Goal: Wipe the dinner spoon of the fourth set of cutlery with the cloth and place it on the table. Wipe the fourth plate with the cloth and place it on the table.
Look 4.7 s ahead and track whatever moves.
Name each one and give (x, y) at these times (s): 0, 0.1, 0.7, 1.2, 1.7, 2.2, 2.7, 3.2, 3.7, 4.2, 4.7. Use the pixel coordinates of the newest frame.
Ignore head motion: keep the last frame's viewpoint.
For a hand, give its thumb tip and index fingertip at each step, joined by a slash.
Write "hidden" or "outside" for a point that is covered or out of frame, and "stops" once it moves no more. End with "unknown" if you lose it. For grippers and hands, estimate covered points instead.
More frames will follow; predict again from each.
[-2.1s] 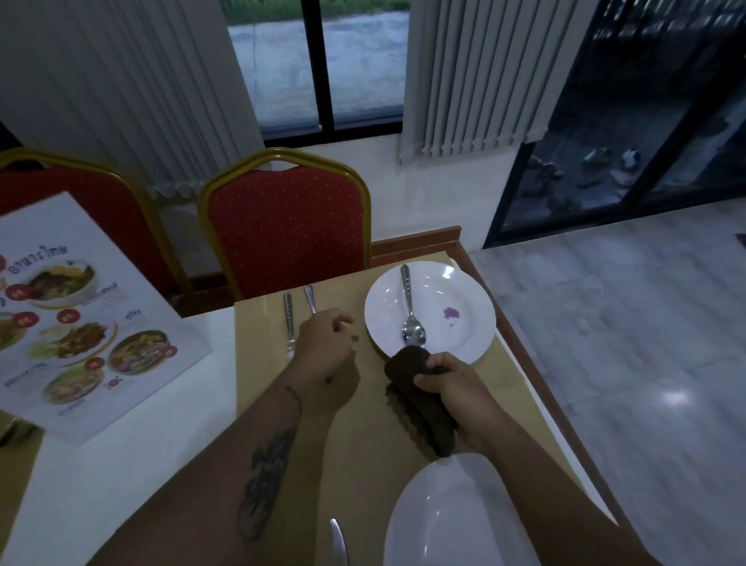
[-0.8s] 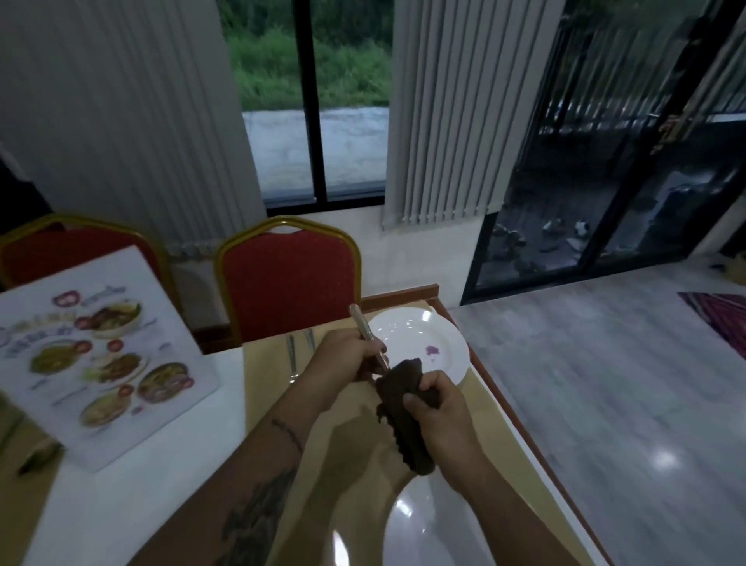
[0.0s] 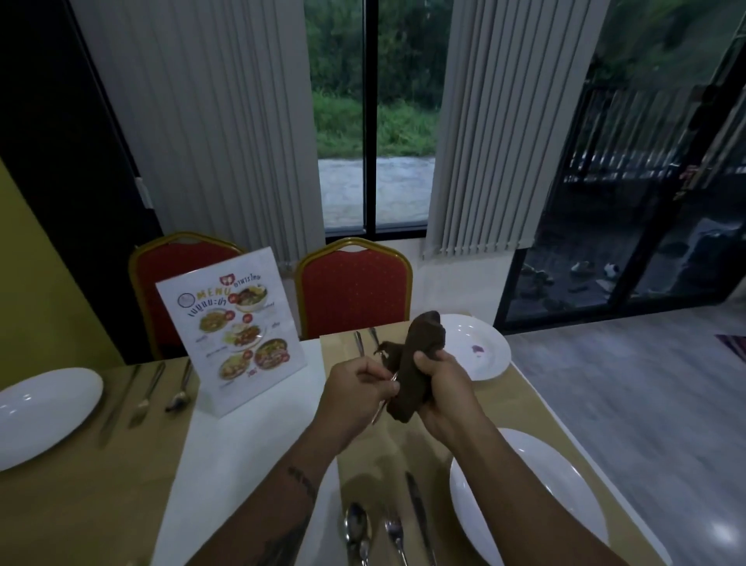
dark brown cloth: (414, 362) (415, 368) (395, 369) (413, 344) (432, 387) (438, 387) (452, 377) (486, 358) (469, 351) (439, 326) (431, 327)
metal dinner spoon: (394, 379) (405, 386) (356, 339) (356, 389) (340, 365) (336, 357) (339, 352) (337, 361) stops
white dinner plate: (466, 347) (466, 347) (466, 347) (466, 347) (466, 347) (466, 347) (466, 347) (461, 345) (467, 365) (444, 360) (432, 377)
left hand: (394, 382)/(393, 382) (375, 370)/(379, 381) (321, 311)/(334, 306) (363, 418)/(357, 420) (351, 376)/(348, 380) (340, 372)/(335, 375) (356, 362)/(356, 359) (434, 362)/(433, 364) (440, 365)/(447, 360) (396, 364)/(414, 349) (376, 370)/(400, 343)
right hand: (411, 359)/(415, 348) (413, 364)/(417, 350) (401, 370)/(405, 352) (415, 336)/(423, 323) (435, 384)/(438, 372) (441, 383)/(443, 373) (454, 369)/(458, 362) (491, 352)/(486, 352) (473, 360)/(469, 348) (435, 352)/(434, 324) (433, 358)/(424, 321)

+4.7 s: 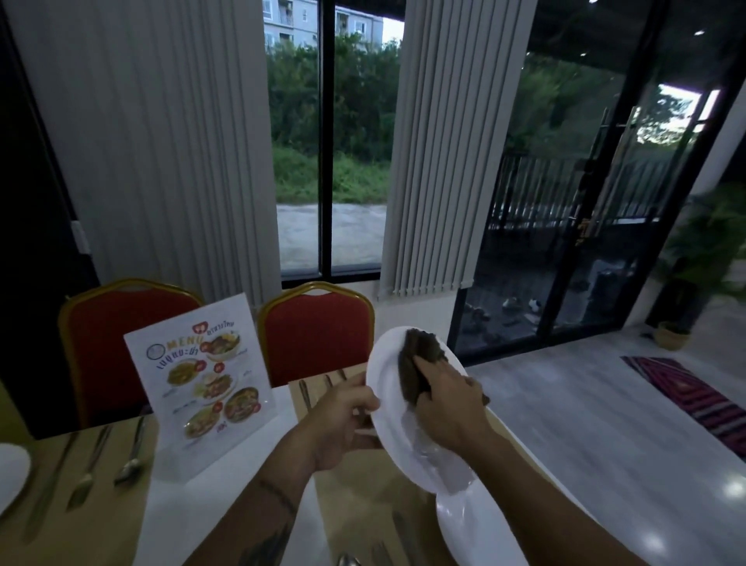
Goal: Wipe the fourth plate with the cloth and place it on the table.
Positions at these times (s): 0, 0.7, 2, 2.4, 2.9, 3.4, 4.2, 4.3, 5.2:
dark brown cloth: (417, 362) (479, 322) (477, 352) (414, 373) (455, 354) (473, 311) (445, 385) (458, 370) (493, 398)
white dinner plate: (423, 408) (452, 375) (463, 359) (412, 333) (387, 291) (405, 346) (434, 385) (451, 393) (411, 378)
left hand: (381, 404)/(397, 377) (413, 384)/(432, 346) (433, 309)/(465, 312) (381, 296)/(413, 289) (368, 317)/(368, 279) (366, 322)/(374, 317) (403, 358)/(413, 363) (425, 373)/(430, 374) (415, 396)/(397, 394)
right hand: (423, 390)/(410, 356) (486, 344)/(491, 304) (495, 379)/(473, 348) (437, 401)/(412, 376) (455, 329)/(438, 323) (476, 324)/(476, 302) (441, 401)/(431, 386) (452, 383)/(450, 367) (515, 409)/(501, 403)

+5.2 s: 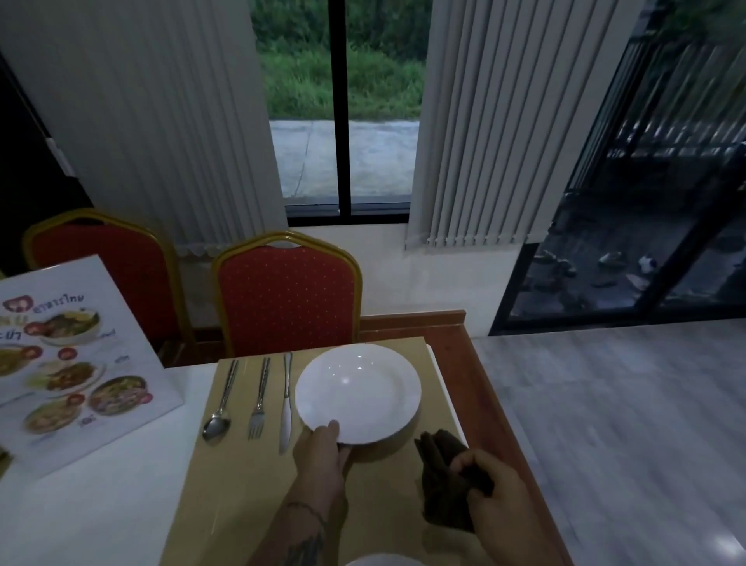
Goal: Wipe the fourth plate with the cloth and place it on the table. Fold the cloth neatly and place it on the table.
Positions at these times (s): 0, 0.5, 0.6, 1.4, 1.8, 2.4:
dark brown cloth: (446, 478) (449, 498) (443, 509) outside outside outside
left hand: (342, 428)/(328, 414) (342, 436)/(343, 421) (340, 451)/(345, 442) (90, 551)/(101, 557) outside outside
right hand: (479, 508)/(453, 496) (461, 503)/(442, 465) (452, 497)/(438, 469) outside outside outside

